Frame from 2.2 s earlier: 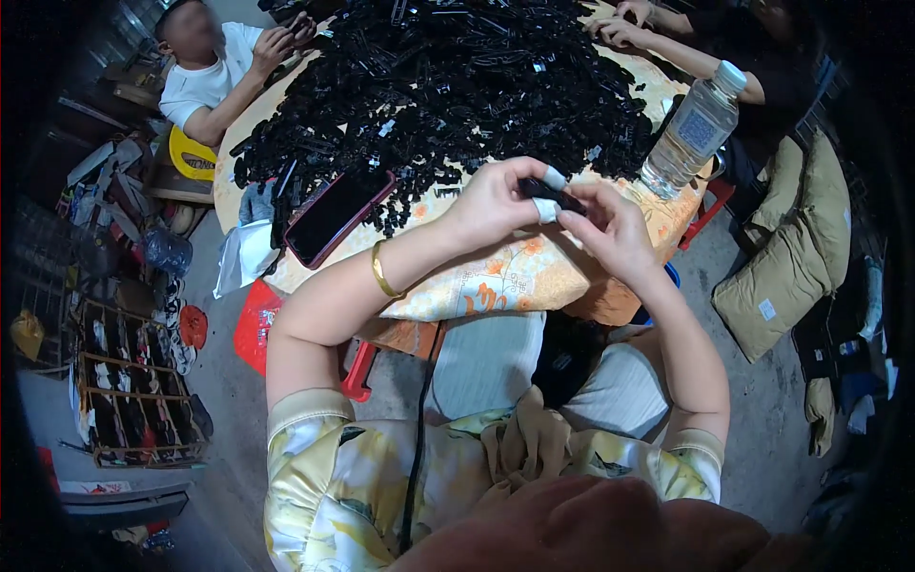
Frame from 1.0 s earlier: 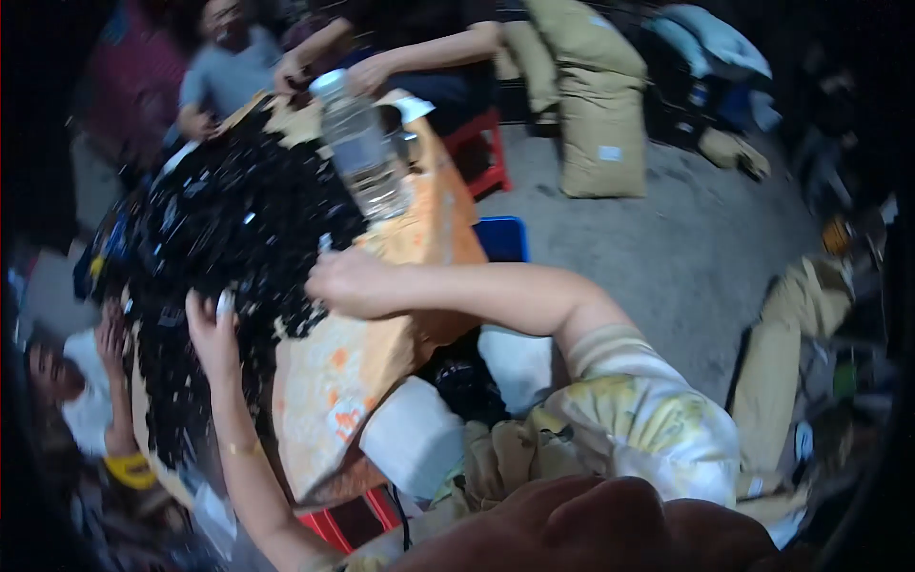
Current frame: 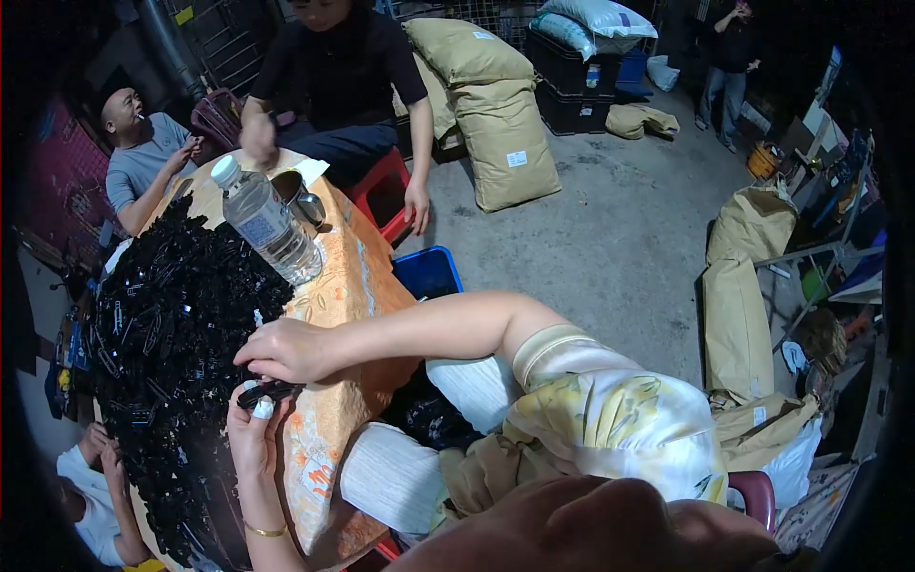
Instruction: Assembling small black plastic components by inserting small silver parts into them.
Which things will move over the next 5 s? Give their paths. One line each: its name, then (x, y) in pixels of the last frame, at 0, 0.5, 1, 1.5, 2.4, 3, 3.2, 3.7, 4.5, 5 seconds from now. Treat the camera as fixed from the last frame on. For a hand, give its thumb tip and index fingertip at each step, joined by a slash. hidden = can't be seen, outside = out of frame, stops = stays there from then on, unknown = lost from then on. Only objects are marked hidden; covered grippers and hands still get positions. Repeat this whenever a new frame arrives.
black plastic clip: (266, 392) (249, 400) (246, 399) (257, 387) (270, 390) (274, 395) (282, 391) (353, 401) hidden hidden
black plastic clip: hidden hidden hidden hidden hidden hidden hidden hidden (155, 401) (247, 375)
left hand: (267, 397)/(261, 382) (260, 398)/(247, 379) (257, 398)/(243, 381) (268, 389)/(258, 373) (250, 382)/(267, 372) (280, 400)/(285, 383) (294, 403)/(285, 383) (210, 390)/(195, 373) (192, 411)/(179, 391) (243, 389)/(231, 370)
right hand: (251, 374)/(246, 365) (268, 395)/(262, 387) (271, 393)/(264, 388) (274, 369)/(265, 367) (279, 360)/(265, 364) (294, 388)/(276, 389) (296, 391)/(279, 373) (354, 396)/(343, 386) (290, 373)/(290, 360) (269, 360)/(267, 352)

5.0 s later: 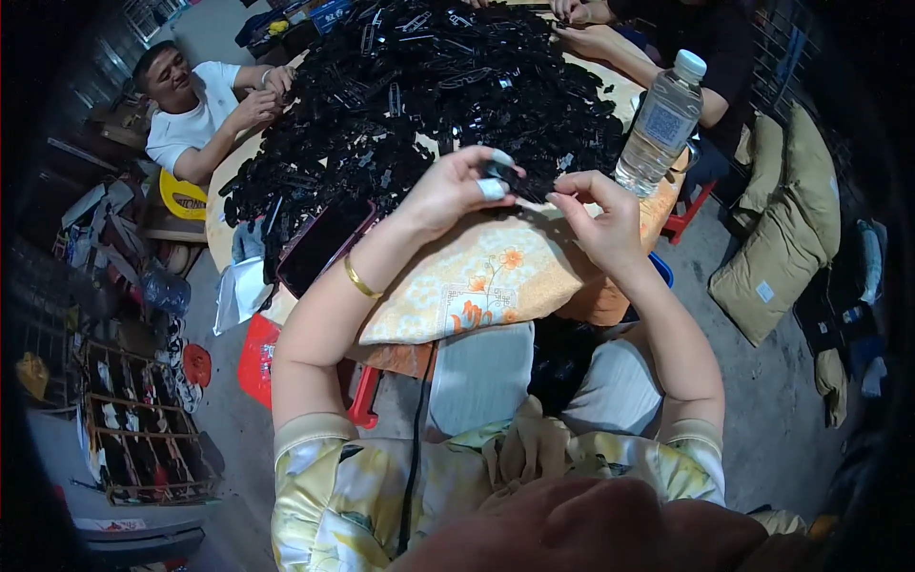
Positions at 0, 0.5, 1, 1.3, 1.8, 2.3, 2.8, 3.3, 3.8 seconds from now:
black plastic clip: (518, 182) (520, 191) (527, 204) (568, 279) hidden hidden hidden hidden hidden
black plastic clip: hidden hidden hidden hidden (438, 113) (522, 202) (516, 199) (526, 201) (534, 220)
left hand: (502, 185)/(507, 162) (522, 201)/(526, 180) (534, 219)/(533, 190) (487, 143)/(477, 123) (450, 126)/(435, 107) (530, 219)/(529, 195) (533, 216)/(535, 192) (522, 183)/(541, 188) (526, 214)/(540, 222)
right hand: (555, 198)/(563, 192) (557, 210)/(555, 199) (540, 229)/(542, 205) (584, 282)/(575, 265) (558, 201)/(564, 192) (566, 201)/(566, 190) (552, 219)/(548, 210) (569, 201)/(566, 190) (555, 234)/(546, 219)

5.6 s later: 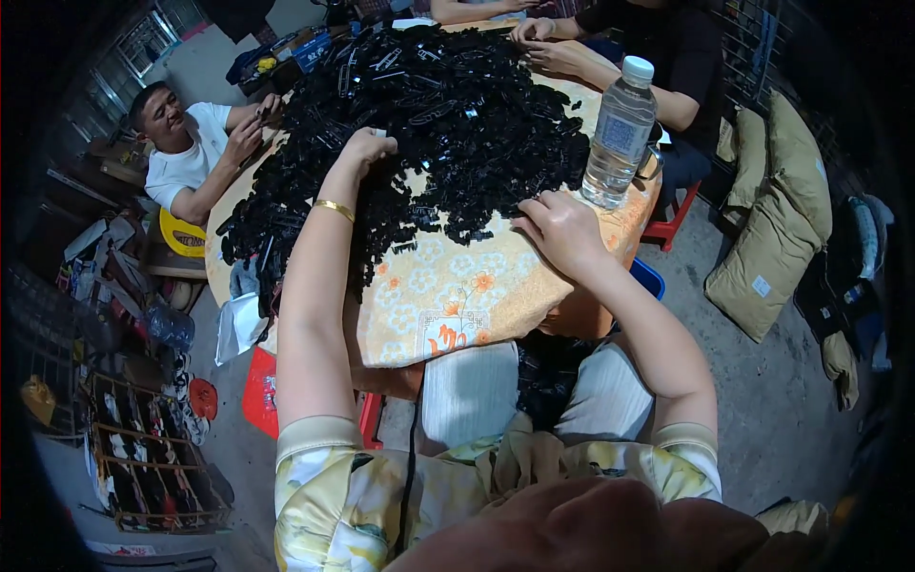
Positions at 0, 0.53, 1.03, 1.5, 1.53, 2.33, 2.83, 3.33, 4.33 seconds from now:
black plastic clip: hidden (432, 173) (487, 236) (492, 223) (492, 224) (492, 226) (539, 277) hidden hidden
small silver metal insert: hidden hidden hidden hidden hidden hidden hidden (520, 229) (509, 213)
left hand: (397, 149)/(387, 149) (459, 188)/(460, 182) (496, 237)/(502, 228) (494, 233)/(498, 216) (496, 233)/(498, 217) (497, 237)/(500, 214) (475, 199)/(473, 168) (392, 159)/(371, 147) (503, 233)/(507, 205)
right hand: (523, 222)/(528, 211) (518, 220)/(521, 207) (518, 233)/(514, 221) (524, 221)/(524, 207) (523, 220)/(523, 207) (508, 248)/(511, 222) (557, 292)/(548, 275) (526, 240)/(534, 230) (525, 233)/(519, 220)

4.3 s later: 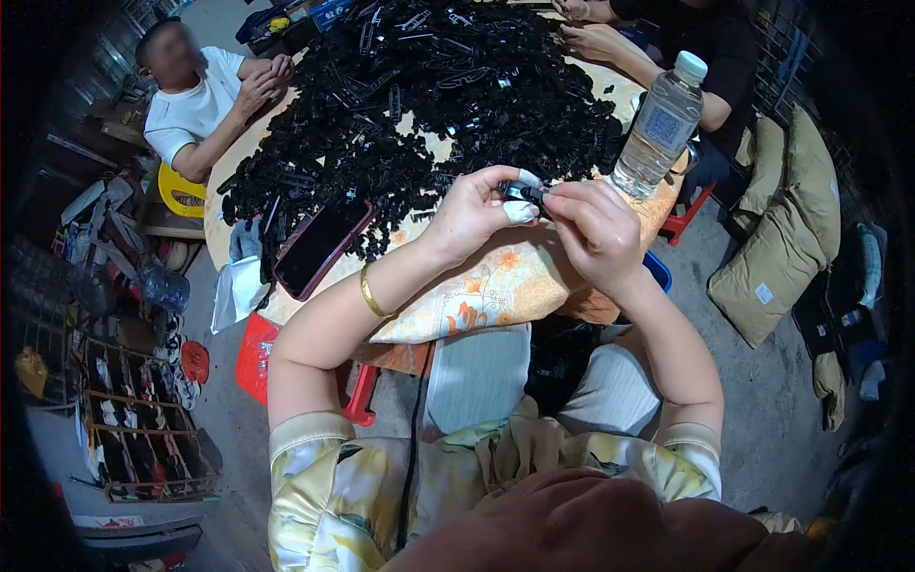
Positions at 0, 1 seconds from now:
black plastic clip: (522, 193) (573, 300)
left hand: (532, 212)/(537, 182) (489, 116)/(486, 93)
right hand: (558, 214)/(554, 200) (588, 301)/(583, 282)

